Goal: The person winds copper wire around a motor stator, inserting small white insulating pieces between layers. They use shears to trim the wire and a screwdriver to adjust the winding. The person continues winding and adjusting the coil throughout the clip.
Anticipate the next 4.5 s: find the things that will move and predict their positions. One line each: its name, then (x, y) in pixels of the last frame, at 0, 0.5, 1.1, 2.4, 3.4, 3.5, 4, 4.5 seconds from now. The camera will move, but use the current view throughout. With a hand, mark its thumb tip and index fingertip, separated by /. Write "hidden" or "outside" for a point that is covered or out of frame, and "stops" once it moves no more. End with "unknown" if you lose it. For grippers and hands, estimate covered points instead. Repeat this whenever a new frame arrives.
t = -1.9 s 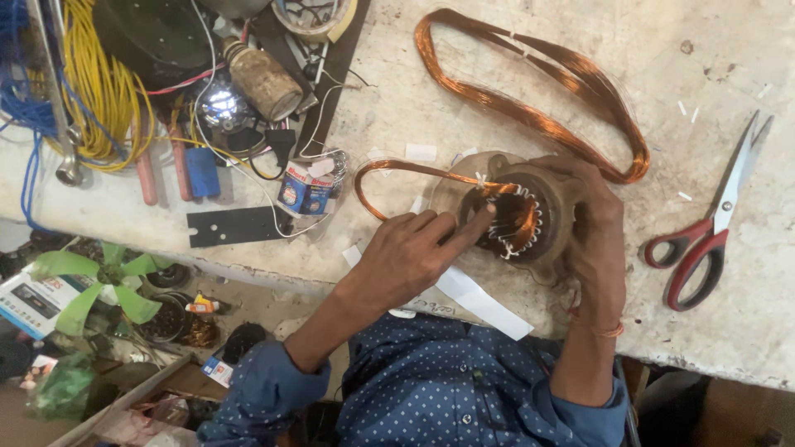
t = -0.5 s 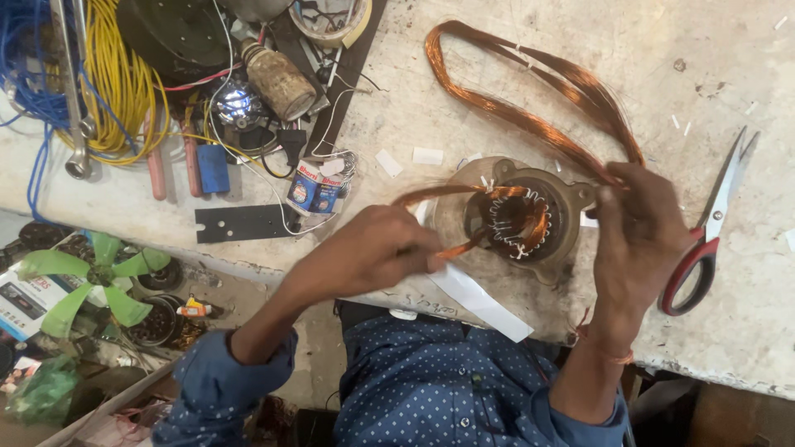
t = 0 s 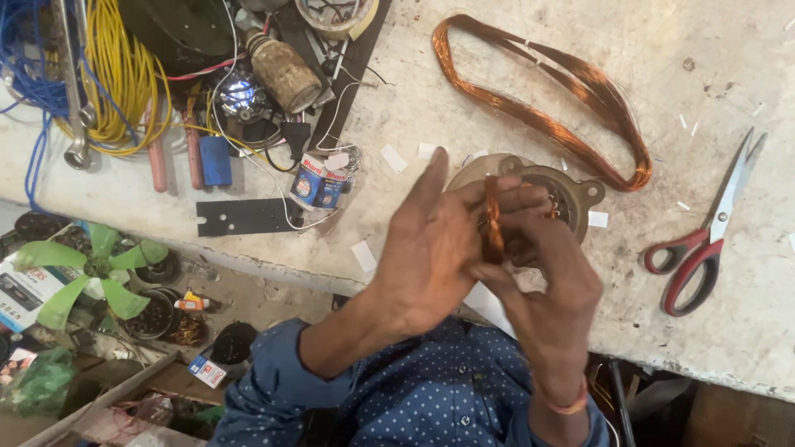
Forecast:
round metal motor stator: (547, 205) (547, 205) (527, 223) (547, 204) (504, 212) (502, 212) (499, 214) (521, 212)
small copper wire coil: (493, 221) (507, 224) (518, 223) (532, 208) (487, 208) (485, 208) (480, 208) (508, 216)
left hand: (431, 156)/(522, 181) (472, 222)/(478, 198) (525, 189)/(528, 188) (532, 189)/(550, 174) (471, 186)/(485, 167) (470, 186)/(482, 173) (465, 189)/(477, 172) (495, 205)/(510, 175)
right hand: (478, 257)/(512, 218) (528, 234)/(540, 197) (551, 211)/(553, 181) (565, 189)/(570, 178) (540, 221)/(538, 202) (536, 225)/(534, 198) (528, 231)/(526, 194) (538, 215)/(541, 185)

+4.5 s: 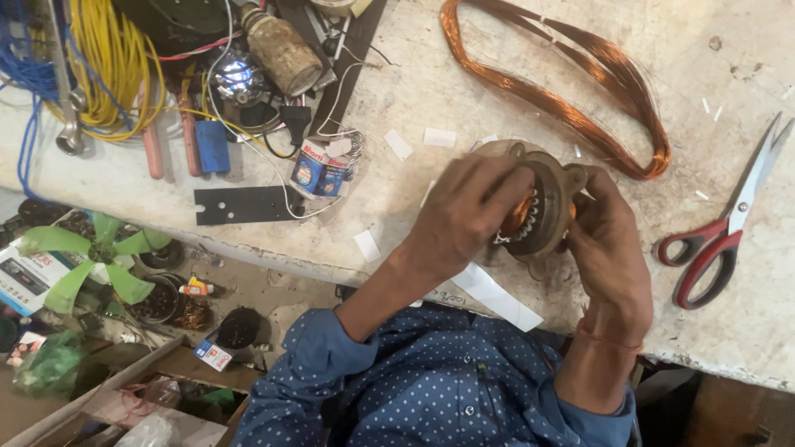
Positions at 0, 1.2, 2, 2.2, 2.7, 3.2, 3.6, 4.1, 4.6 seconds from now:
round metal motor stator: (534, 209) (539, 207) (526, 206) (535, 214) (534, 197) (513, 196) (521, 192) (512, 186) (500, 185)
small copper wire coil: (519, 211) (521, 205) (509, 201) (525, 224) (519, 198) (501, 197) (509, 187) (501, 184) (489, 175)
left hand: (506, 200)/(524, 168) (490, 183)/(522, 135) (474, 184)/(511, 141) (532, 193)/(555, 143) (499, 206)/(519, 155) (464, 209)/(460, 205) (473, 196)/(467, 187) (469, 193)/(461, 189) (461, 178)/(453, 173)
right hand: (551, 210)/(556, 178) (558, 217)/(562, 199) (557, 226)/(551, 212) (552, 221)/(555, 204) (544, 211)/(550, 183) (534, 205)/(533, 186) (539, 191)/(547, 171) (526, 186)/(533, 164) (503, 196)/(513, 160)

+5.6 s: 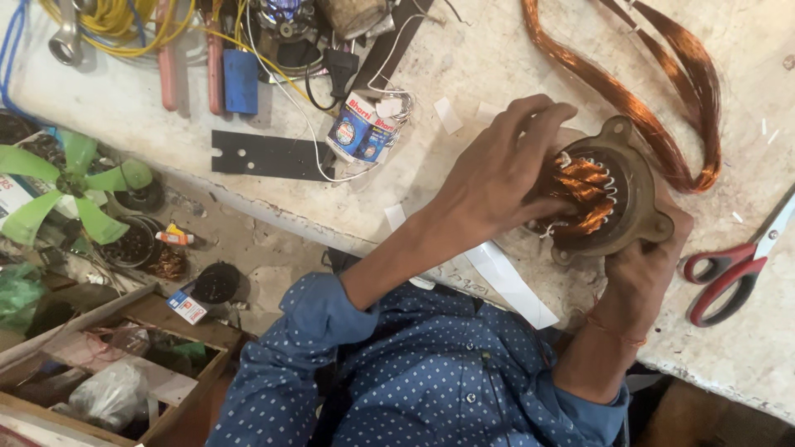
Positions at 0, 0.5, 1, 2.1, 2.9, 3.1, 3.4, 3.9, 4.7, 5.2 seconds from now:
round metal motor stator: (599, 194) (612, 197) (620, 190) (623, 192) (592, 203) (588, 205) (577, 200) (575, 200) (566, 200) (585, 193)
small copper wire coil: (581, 189) (596, 189) (606, 168) (608, 166) (578, 199) (574, 201) (564, 199) (563, 208) (555, 201) (578, 193)
left hand: (566, 209)/(568, 113) (564, 187)/(594, 123) (565, 186)/(559, 151) (573, 175)/(572, 131) (539, 203)/(538, 194) (531, 201)/(535, 193) (512, 200)/(504, 195) (533, 201)/(529, 190) (517, 194)/(510, 197) (549, 189)/(530, 186)
right hand: (615, 193)/(621, 172) (632, 204)/(658, 198) (633, 198)/(663, 187) (628, 198)/(645, 189) (596, 214)/(611, 192) (577, 211)/(606, 188) (575, 207)/(603, 180) (574, 202)/(593, 175) (550, 204)/(585, 167) (559, 193)/(598, 157)

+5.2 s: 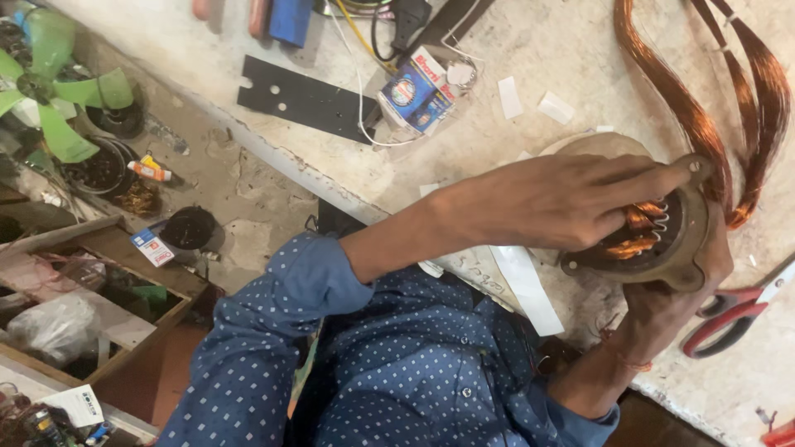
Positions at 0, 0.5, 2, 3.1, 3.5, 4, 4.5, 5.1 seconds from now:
round metal motor stator: (646, 226) (642, 230) (628, 228) (627, 225) (631, 225) (641, 220) (649, 211) (647, 209)
small copper wire coil: (637, 225) (631, 227) (613, 220) (617, 216) (625, 216) (632, 210) (637, 203) (638, 201)
left hand: (600, 213)/(581, 204) (573, 231)/(563, 221) (578, 210)/(558, 208) (579, 215)/(569, 210) (583, 218)/(578, 214) (594, 201)/(576, 201) (591, 211)/(572, 202) (591, 208)/(577, 208)
right hand: (623, 222)/(670, 189) (614, 227)/(669, 196) (617, 241)/(649, 214) (623, 246)/(638, 218) (632, 235)/(659, 205) (631, 227)/(663, 203) (639, 215)/(673, 185) (636, 210)/(661, 192)

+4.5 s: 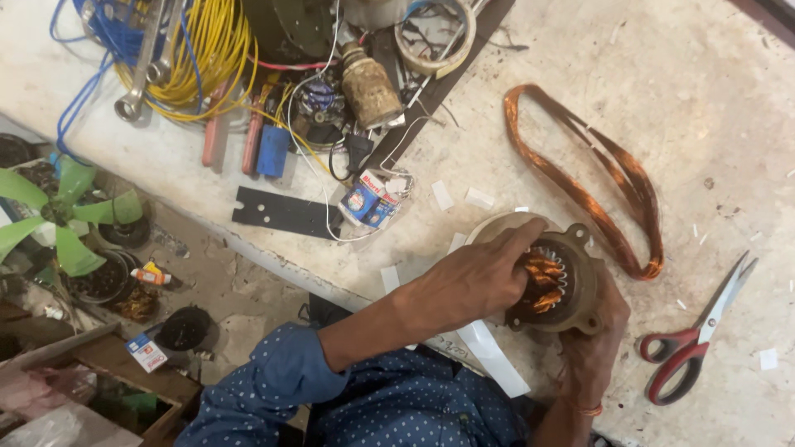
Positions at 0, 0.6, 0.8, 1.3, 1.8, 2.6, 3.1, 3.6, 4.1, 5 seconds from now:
round metal motor stator: (553, 282) (553, 280) (551, 279) (547, 280) (542, 280) (545, 264) (547, 269) (546, 283) (554, 295) (575, 343)
small copper wire coil: (543, 276) (545, 274) (543, 274) (538, 274) (534, 274) (536, 261) (541, 266) (538, 278) (543, 287) (566, 342)
small white insulating paper piece: hidden hidden hidden hidden hidden hidden hidden (600, 299) (611, 308) (635, 327)
left hand: (505, 287)/(488, 281) (507, 284)/(495, 285) (491, 278)/(494, 267) (499, 279)/(493, 275) (500, 270)/(515, 232) (497, 257)/(524, 221) (498, 261)/(526, 226) (499, 274)/(524, 236) (504, 284)/(529, 243) (578, 327)/(611, 314)
right hand: (552, 285)/(571, 257) (549, 281)/(566, 263) (545, 279)/(570, 268) (547, 271)/(567, 258) (546, 274)/(565, 264) (558, 260)/(564, 255) (552, 262)/(567, 244) (602, 303)/(611, 287) (599, 317)/(608, 309) (632, 325)/(647, 331)

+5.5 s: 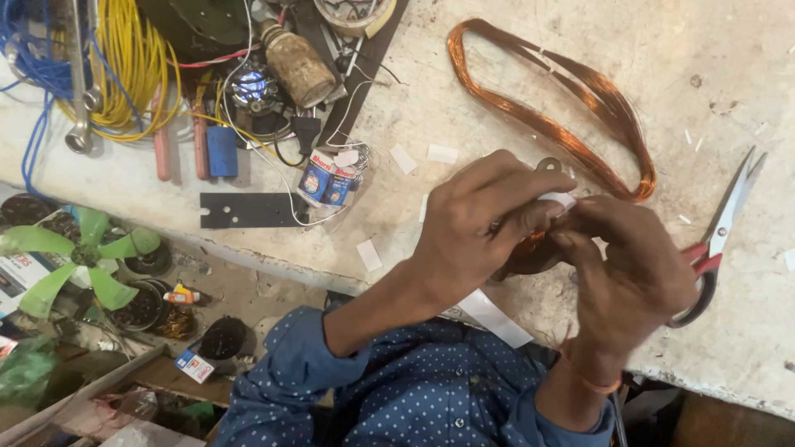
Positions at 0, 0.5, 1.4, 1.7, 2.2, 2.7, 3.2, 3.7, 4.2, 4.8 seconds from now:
round metal motor stator: (537, 230) (537, 230) (521, 211) (523, 209) (523, 204) (520, 190) (515, 189) (516, 183) (515, 177) (503, 178)
small copper wire coil: hidden hidden (512, 207) (514, 206) (514, 201) (510, 189) (507, 188) (512, 181) (509, 176) (501, 175)
small white insulating paper piece: (558, 200) (531, 216) hidden hidden hidden hidden hidden hidden hidden hidden
left hand: (562, 215)/(569, 186) (521, 222)/(537, 193) (469, 224)/(482, 208) (474, 222)/(477, 213) (477, 213)/(482, 204) (475, 204)/(483, 192) (467, 208)/(460, 206) (483, 194)/(475, 187) (467, 204)/(479, 189) (481, 186)/(473, 141)
right hand: (567, 218)/(588, 201) (542, 215)/(558, 206) (534, 195)/(552, 172) (529, 192)/(544, 174) (527, 189)/(539, 175) (530, 180)/(538, 162) (524, 170)/(532, 158) (526, 164)/(533, 150) stops

